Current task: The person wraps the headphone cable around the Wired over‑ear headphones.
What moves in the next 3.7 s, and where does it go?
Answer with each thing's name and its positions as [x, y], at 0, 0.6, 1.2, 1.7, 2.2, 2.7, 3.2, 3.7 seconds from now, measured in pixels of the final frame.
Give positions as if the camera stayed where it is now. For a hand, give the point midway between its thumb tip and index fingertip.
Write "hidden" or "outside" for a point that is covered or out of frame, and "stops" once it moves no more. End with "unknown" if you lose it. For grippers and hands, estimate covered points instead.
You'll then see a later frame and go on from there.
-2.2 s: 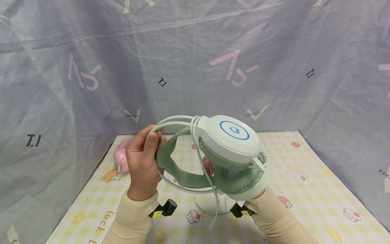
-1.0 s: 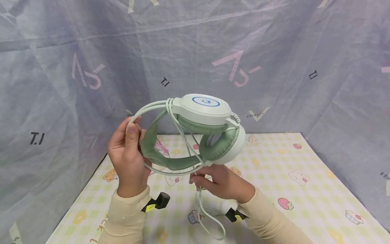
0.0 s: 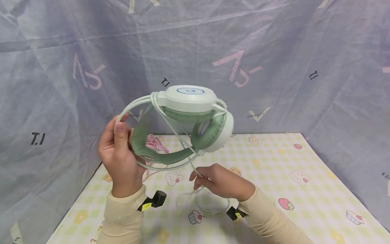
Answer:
mint green wired over-ear headphones: [181, 125] [162, 118] [158, 115] [157, 116] [168, 124] [174, 131] [179, 140] hidden
left hand: [124, 118] [107, 115] [104, 115] [109, 113] [123, 113] [137, 115] [153, 118] unknown
right hand: [195, 183] [200, 197] [229, 202] [245, 207] [262, 217] [264, 218] [248, 199] unknown

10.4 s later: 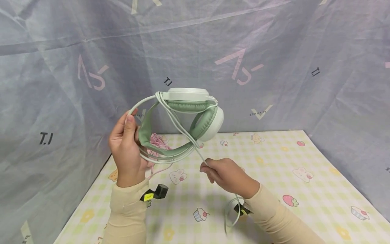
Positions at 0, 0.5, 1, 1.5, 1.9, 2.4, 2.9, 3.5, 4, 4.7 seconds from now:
mint green wired over-ear headphones: [178, 124] [178, 124] [177, 123] [186, 130] [207, 146] [216, 155] [220, 160] [224, 172] [225, 178] [227, 182]
left hand: [134, 113] [134, 113] [134, 113] [147, 114] [183, 124] [196, 132] [202, 137] [210, 147] [212, 154] [210, 158]
right hand: [203, 173] [212, 176] [217, 170] [221, 164] [219, 168] [224, 169] [231, 169] [239, 165] [249, 157] [255, 153]

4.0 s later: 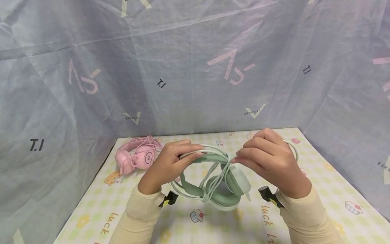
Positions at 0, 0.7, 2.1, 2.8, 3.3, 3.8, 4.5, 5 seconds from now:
mint green wired over-ear headphones: [216, 178] [218, 183] [227, 196] [226, 184] [225, 180] [212, 158] [199, 142] [194, 137]
left hand: [204, 155] [201, 159] [195, 168] [191, 154] [185, 150] [164, 133] [150, 124] [147, 123]
right hand: [238, 157] [244, 152] [232, 147] [223, 150] [217, 151] unknown

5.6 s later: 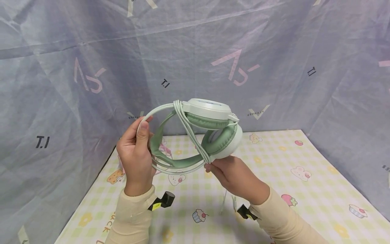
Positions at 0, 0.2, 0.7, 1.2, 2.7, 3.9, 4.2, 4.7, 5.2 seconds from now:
mint green wired over-ear headphones: [194, 135] [195, 135] [195, 134] [183, 130] [185, 135] [194, 147] [202, 155] [209, 167] [210, 169]
left hand: [148, 120] [148, 120] [149, 120] [141, 117] [154, 118] [170, 125] [180, 130] [191, 141] [193, 144]
right hand: [208, 171] [208, 172] [209, 171] [209, 174] [211, 176] [228, 168] [235, 163] [238, 159] [239, 156]

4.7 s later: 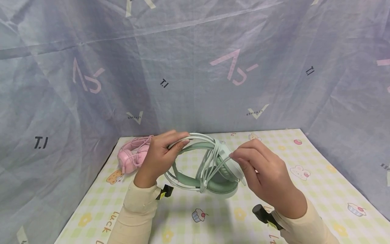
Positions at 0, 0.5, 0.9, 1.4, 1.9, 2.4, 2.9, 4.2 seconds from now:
mint green wired over-ear headphones: [207, 166] [208, 168] [208, 169] [210, 170] [212, 173] [212, 173] [216, 176] [224, 186]
left hand: [189, 141] [191, 144] [192, 146] [195, 149] [200, 152] [200, 155] [200, 161] [195, 167]

